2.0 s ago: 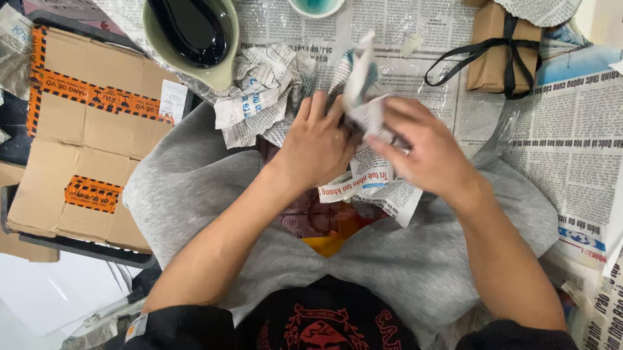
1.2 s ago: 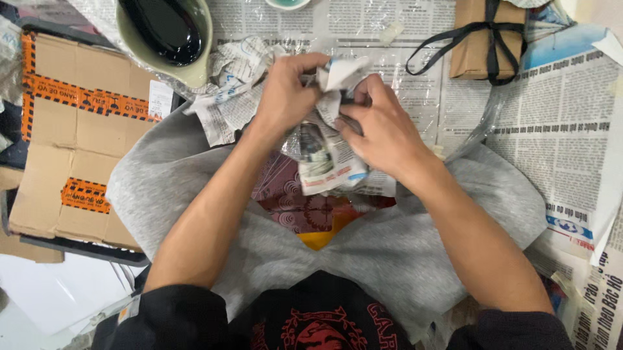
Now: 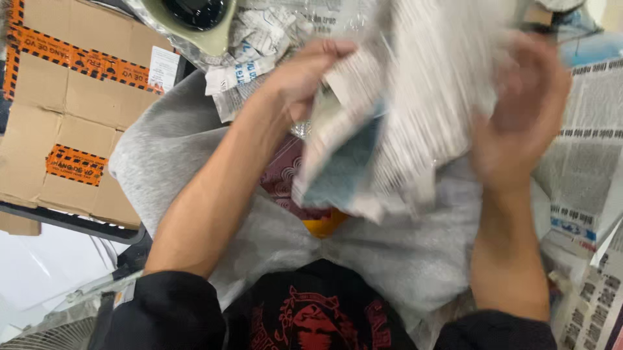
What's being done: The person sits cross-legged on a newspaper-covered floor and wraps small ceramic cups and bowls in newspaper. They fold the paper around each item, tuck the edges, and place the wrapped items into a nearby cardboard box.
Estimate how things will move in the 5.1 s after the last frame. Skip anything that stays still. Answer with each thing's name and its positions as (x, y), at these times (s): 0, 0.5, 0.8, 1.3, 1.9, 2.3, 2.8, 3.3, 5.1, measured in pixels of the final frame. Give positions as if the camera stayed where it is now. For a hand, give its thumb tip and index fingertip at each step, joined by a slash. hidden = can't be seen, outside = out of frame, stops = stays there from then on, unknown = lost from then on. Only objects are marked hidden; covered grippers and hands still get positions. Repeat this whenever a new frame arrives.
newspaper-wrapped cup: (389, 112) (385, 132) (386, 120) (418, 83) (383, 71) (381, 92) (383, 81) (369, 74) (372, 12)
crumpled newspaper sheet with blue headline: (251, 56) (251, 56) (251, 56) (251, 56) (251, 56) (251, 56) (251, 56) (251, 56) (311, 29)
left hand: (356, 55)/(369, 55) (378, 94)/(384, 81) (383, 85)/(388, 64) (395, 88)/(395, 54) (387, 65)/(383, 43) (376, 105)/(385, 76) (364, 100)/(380, 75) (344, 89)/(361, 53) (306, 23)/outside
right hand: (460, 92)/(514, 28) (368, 126)/(387, 108) (368, 122)/(387, 122) (415, 90)/(420, 58) (363, 134)/(410, 49) (377, 126)/(419, 77) (386, 111)/(378, 97) (379, 112)/(358, 100) (383, 51)/(378, 41)

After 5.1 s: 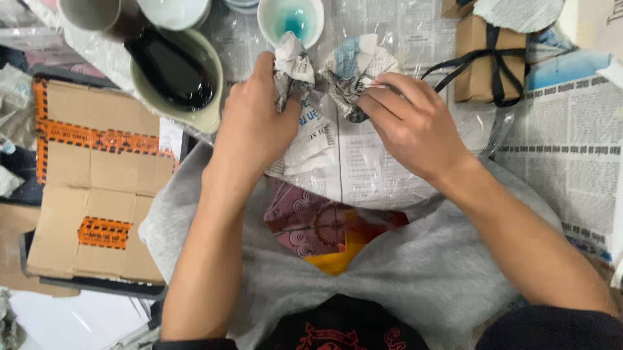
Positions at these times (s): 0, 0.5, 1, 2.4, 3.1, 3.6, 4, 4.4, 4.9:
crumpled newspaper sheet with blue headline: (300, 102) (302, 31) (337, 67) (372, 143) (379, 136) (386, 120) (379, 108) (362, 122) (357, 118)
left hand: (295, 96)/(277, 71) (317, 40)/(300, 4) (345, 58)/(326, 29) (325, 134)/(319, 94) (309, 148)/(308, 89) (327, 155)/(333, 142) (329, 160)/(306, 114) (336, 166)/(285, 94) (324, 151)/(302, 92)

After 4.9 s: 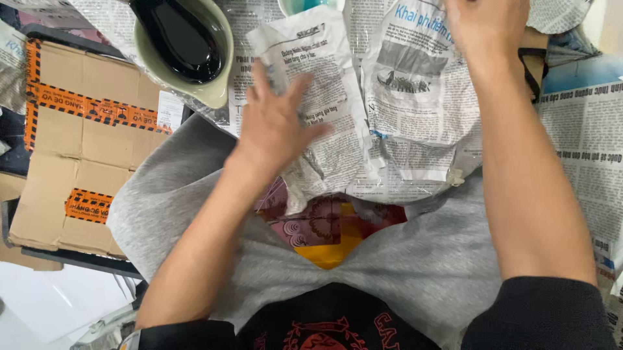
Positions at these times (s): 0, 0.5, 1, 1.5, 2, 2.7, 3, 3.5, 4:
crumpled newspaper sheet with blue headline: (360, 102) (366, 100) (366, 100) (376, 111) (382, 107) (356, 124) (366, 124) (339, 124) (353, 121)
left hand: (323, 136)/(304, 74) (282, 88)/(236, 12) (304, 85)/(254, 10) (324, 68)/(326, 58) (355, 80)/(347, 75) (351, 88)/(365, 65) (333, 68)/(342, 69) (326, 82)/(329, 78) (347, 98)/(348, 64)

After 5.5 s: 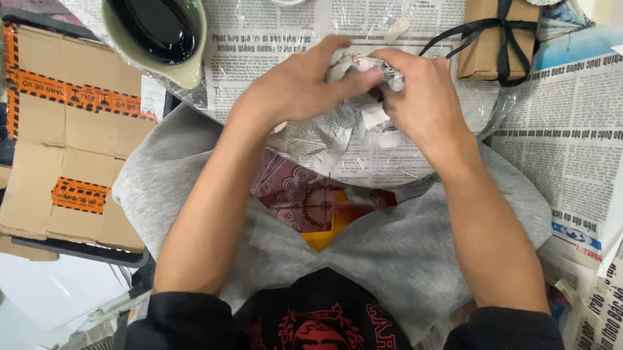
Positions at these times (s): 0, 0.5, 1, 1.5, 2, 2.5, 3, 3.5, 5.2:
crumpled newspaper sheet with blue headline: (355, 102) (393, 53) (391, 62) (378, 101) (376, 121) (369, 77) (379, 98) (375, 90) (331, 92)
left hand: (360, 77)/(345, 45) (366, 75)/(343, 43) (366, 101)/(370, 81) (353, 83)/(366, 83) (344, 59)/(372, 69) (329, 54)/(347, 32) (381, 88)/(372, 81) (388, 153)/(371, 96) outside
right hand: (383, 86)/(377, 49) (420, 36)/outside (409, 47)/(416, 14) (388, 94)/(397, 63) (370, 140)/(369, 104) (405, 72)/(399, 30) (420, 68)/(391, 83) (380, 86)/(375, 73) (329, 126)/(327, 57)

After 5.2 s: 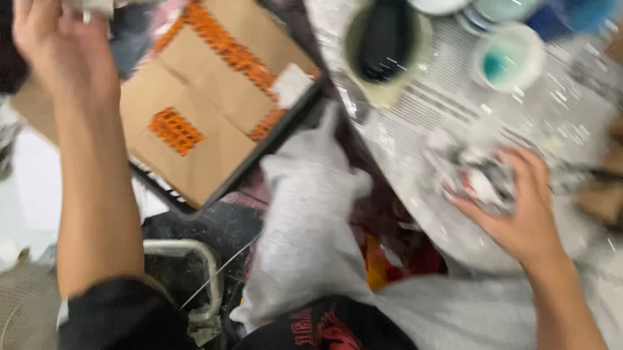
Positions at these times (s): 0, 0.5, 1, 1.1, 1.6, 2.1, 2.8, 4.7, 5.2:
crumpled newspaper sheet with blue headline: (477, 177) (463, 152) (490, 206) (471, 194) (469, 191) (487, 197) (490, 199) hidden hidden
small newspaper scrap with blue lettering: (90, 8) (542, 194) (511, 163) (496, 163) (509, 154) (519, 154) (498, 183) hidden hidden
left hand: outside (474, 209)/(523, 214) (478, 213)/(517, 194) (454, 206)/(486, 149) (473, 226)/(483, 137) (479, 188)/(487, 146) (491, 184)/(508, 178) outside outside
right hand: (454, 201)/(494, 149) (467, 211)/(486, 175) (503, 210)/(500, 197) (497, 214)/(496, 194) (477, 194)/(476, 187) (510, 176)/(534, 135) (505, 214)/(496, 198) unknown

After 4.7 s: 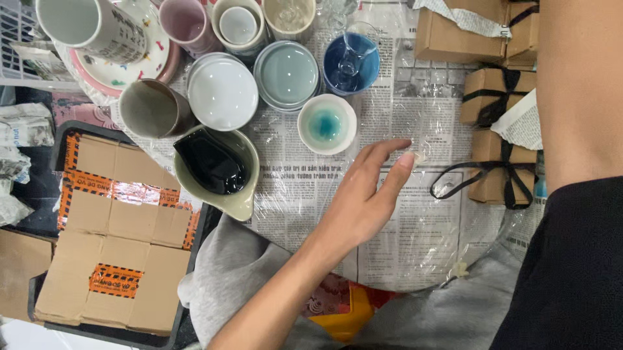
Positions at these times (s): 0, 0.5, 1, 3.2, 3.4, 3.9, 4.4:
flattened cardboard with orange tape: (119, 231) (119, 231) (119, 231) hidden (238, 170) (230, 192) (199, 262)
crumpled bunch of newspaper: hidden hidden hidden (219, 210) (220, 208) (222, 219) (192, 331)
left hand: (407, 160)/(405, 141) (428, 175)/(420, 152) (420, 206)/(410, 171) (253, 219)/(225, 214) (241, 207)/(220, 221) (231, 218)/(229, 216) outside

